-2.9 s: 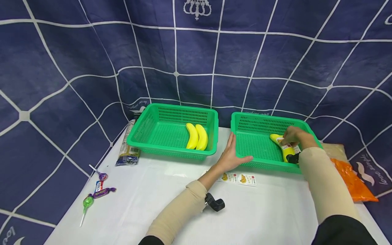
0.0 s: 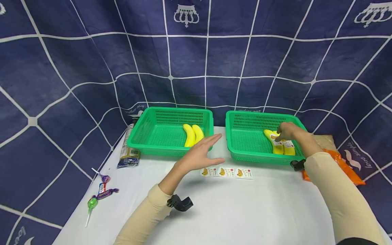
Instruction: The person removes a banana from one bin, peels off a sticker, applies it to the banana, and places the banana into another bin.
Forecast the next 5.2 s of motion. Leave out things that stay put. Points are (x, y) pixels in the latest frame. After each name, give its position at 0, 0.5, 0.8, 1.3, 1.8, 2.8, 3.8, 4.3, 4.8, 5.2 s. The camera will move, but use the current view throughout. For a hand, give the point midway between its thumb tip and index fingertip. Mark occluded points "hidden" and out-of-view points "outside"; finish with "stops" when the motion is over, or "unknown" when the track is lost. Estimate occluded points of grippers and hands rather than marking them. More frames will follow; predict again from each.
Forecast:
left hand: (221, 147) (159, 137) (136, 134) (134, 135) unknown
right hand: (277, 138) (279, 141) (279, 142) (279, 143) (266, 144) (217, 127) (188, 126) (187, 126) (186, 132) (183, 136)

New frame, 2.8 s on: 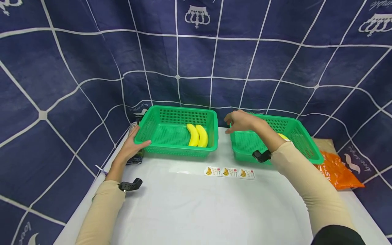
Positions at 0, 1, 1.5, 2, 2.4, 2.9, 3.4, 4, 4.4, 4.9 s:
yellow banana: (194, 135) (194, 135) (194, 135) (194, 136) (191, 137) (192, 137) (193, 134) (198, 129) (205, 127) (218, 129)
right hand: (224, 127) (194, 126) (192, 126) (191, 132) (188, 135) (188, 135) (189, 131) (195, 126) (202, 123) (214, 125)

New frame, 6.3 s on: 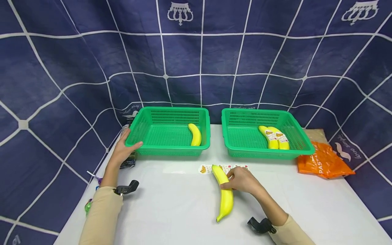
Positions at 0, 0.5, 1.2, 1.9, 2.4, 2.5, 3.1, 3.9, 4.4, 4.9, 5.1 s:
right hand: (222, 187) (222, 195) (222, 195) (222, 196) (221, 196) (221, 196) (221, 192) (204, 167) (200, 169) stops

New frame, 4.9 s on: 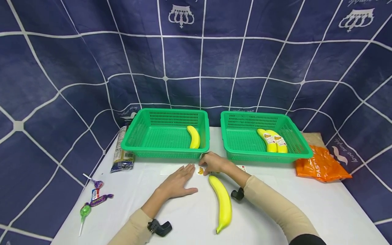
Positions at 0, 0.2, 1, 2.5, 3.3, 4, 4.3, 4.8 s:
white sticker with banana picture: (203, 170) (203, 170) (203, 169) (204, 170) (215, 168) (221, 168) (223, 168) (228, 174)
right hand: (198, 173) (199, 173) (199, 170) (201, 170) (212, 165) (220, 164) (223, 164) (229, 170)

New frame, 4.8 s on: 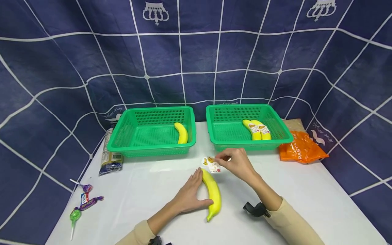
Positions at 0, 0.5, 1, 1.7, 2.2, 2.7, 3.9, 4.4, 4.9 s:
white sticker with banana picture: (213, 165) (213, 175) (212, 185) stops
left hand: (206, 188) (205, 187) (205, 188) (204, 181) (205, 179) unknown
right hand: (213, 161) (212, 172) (210, 182) stops

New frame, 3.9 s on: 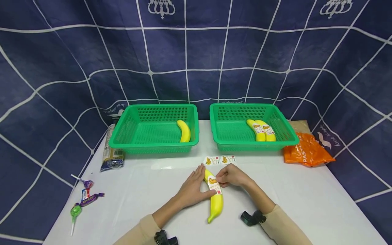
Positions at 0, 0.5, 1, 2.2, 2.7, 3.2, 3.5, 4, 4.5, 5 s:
right hand: (214, 182) (215, 183) (215, 181) (215, 179) (210, 187) (210, 190) stops

